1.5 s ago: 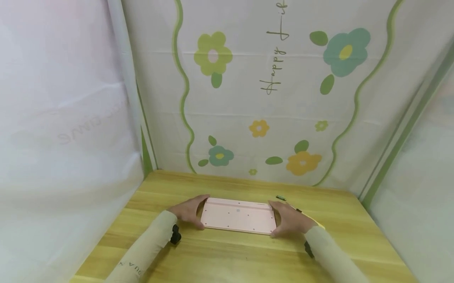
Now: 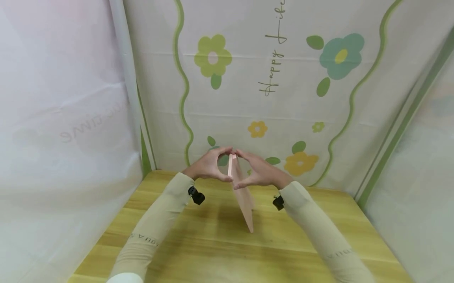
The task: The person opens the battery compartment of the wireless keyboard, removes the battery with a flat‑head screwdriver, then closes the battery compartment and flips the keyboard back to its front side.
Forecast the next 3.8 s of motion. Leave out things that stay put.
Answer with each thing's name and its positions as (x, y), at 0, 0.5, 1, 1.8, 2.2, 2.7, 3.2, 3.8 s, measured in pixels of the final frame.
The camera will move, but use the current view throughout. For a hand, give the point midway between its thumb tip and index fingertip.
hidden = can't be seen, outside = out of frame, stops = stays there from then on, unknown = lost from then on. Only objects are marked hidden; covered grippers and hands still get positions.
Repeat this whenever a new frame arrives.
pink wireless keyboard with white keys: (243, 194) (238, 193) (244, 189) (245, 178) (245, 181) (240, 200) (240, 212) (240, 214)
left hand: (233, 164) (238, 160) (237, 175) (242, 204) (224, 204) (207, 201) (212, 210) (211, 212)
right hand: (234, 167) (236, 163) (245, 161) (250, 146) (266, 158) (273, 203) (273, 217) (271, 219)

